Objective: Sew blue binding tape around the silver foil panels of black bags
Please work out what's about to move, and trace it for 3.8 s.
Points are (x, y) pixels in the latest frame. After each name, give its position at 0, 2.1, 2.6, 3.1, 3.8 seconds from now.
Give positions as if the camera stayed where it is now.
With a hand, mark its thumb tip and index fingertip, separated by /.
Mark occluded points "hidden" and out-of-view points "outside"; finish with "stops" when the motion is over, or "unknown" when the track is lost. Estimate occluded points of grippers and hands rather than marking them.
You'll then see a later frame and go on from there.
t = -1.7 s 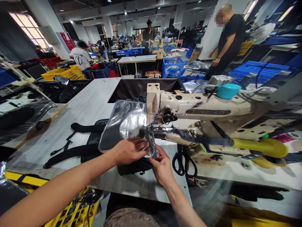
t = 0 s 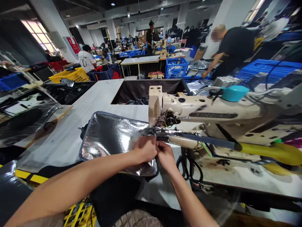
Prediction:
black bag with blue-edged silver foil panel: (118, 142) (114, 139) (111, 154) (110, 149) (116, 139)
right hand: (154, 146)/(154, 151) (155, 179)/(158, 171) (153, 177)/(153, 177) (153, 174)/(148, 166) (152, 155)/(152, 140)

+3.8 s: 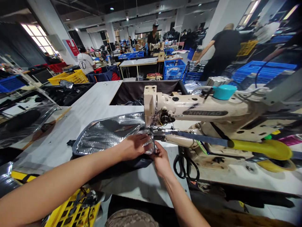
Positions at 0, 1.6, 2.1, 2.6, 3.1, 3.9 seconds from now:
black bag with blue-edged silver foil panel: (113, 139) (107, 147) (118, 178) (115, 179) (116, 176) (120, 164)
left hand: (145, 149)/(150, 145) (148, 144)/(148, 143) (150, 148)/(151, 145) (150, 149)/(151, 148) (140, 143)/(142, 143) (114, 139)/(110, 135)
right hand: (148, 154)/(149, 140) (149, 145)/(150, 149) (151, 138)/(151, 146) (153, 144)/(152, 148) (152, 141)/(151, 146) (149, 145)/(152, 155)

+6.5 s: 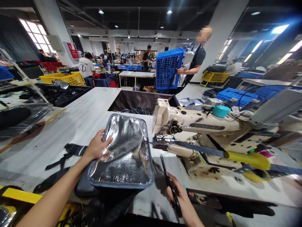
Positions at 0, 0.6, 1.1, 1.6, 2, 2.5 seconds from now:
black bag with blue-edged silver foil panel: (123, 153) (123, 153) (127, 157) (134, 154) (136, 153) (136, 153)
black scissors: (171, 188) (163, 178) (178, 173) stops
left hand: (112, 138)/(106, 131) (114, 138)/(108, 131) (118, 139)/(112, 130) (126, 136)/(119, 129) (129, 135)/(127, 125) (162, 147)/(159, 149)
right hand: (167, 185)/(166, 174) (161, 181)/(161, 169) (195, 145)/(196, 143) (160, 148)/(159, 144) (160, 153)/(159, 151) (163, 148)/(161, 148)

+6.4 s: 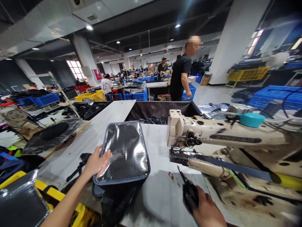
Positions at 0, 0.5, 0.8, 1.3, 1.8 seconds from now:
black bag with blue-edged silver foil panel: (123, 155) (122, 156) (116, 157) (149, 98) hidden
black scissors: (189, 190) (161, 182) (173, 198) (191, 196) (186, 193)
left hand: (109, 150)/(104, 147) (112, 150)/(106, 147) (107, 151)/(101, 147) (153, 107)/(149, 98) (172, 157)/(170, 150)
right hand: (195, 205)/(194, 187) (160, 182)/(156, 171) (167, 196)/(165, 184) (187, 195)/(186, 182) (180, 191)/(182, 180)

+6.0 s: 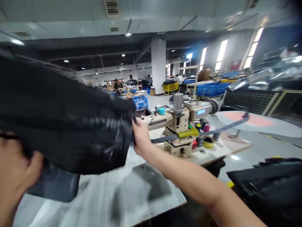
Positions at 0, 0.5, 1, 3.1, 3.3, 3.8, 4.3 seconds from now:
black bag with gray lining: (71, 126) (120, 174) (118, 171) hidden (113, 191) (116, 142) (119, 141)
silver foil panel: hidden hidden hidden outside (76, 151) (108, 189) (114, 185)

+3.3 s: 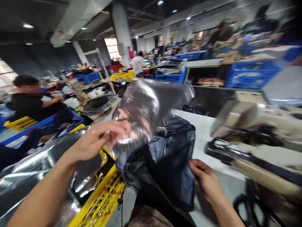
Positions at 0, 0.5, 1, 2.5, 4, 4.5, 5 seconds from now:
black bag with gray lining: (163, 163) (190, 121) (192, 121) (177, 117) (180, 110) (175, 163) (177, 166)
silver foil panel: (149, 110) (162, 163) (169, 164) (163, 169) (182, 160) (183, 142) (191, 141)
left hand: (112, 133)/(120, 132) (202, 155)/(201, 156) (210, 161)/(207, 160) (202, 162)/(201, 163) unknown
right hand: (187, 164)/(191, 169) (194, 168)/(192, 173) (206, 175)/(203, 184) (203, 175)/(201, 185) (220, 151)/(219, 160) (230, 157)/(224, 163) (232, 179)/(220, 182)

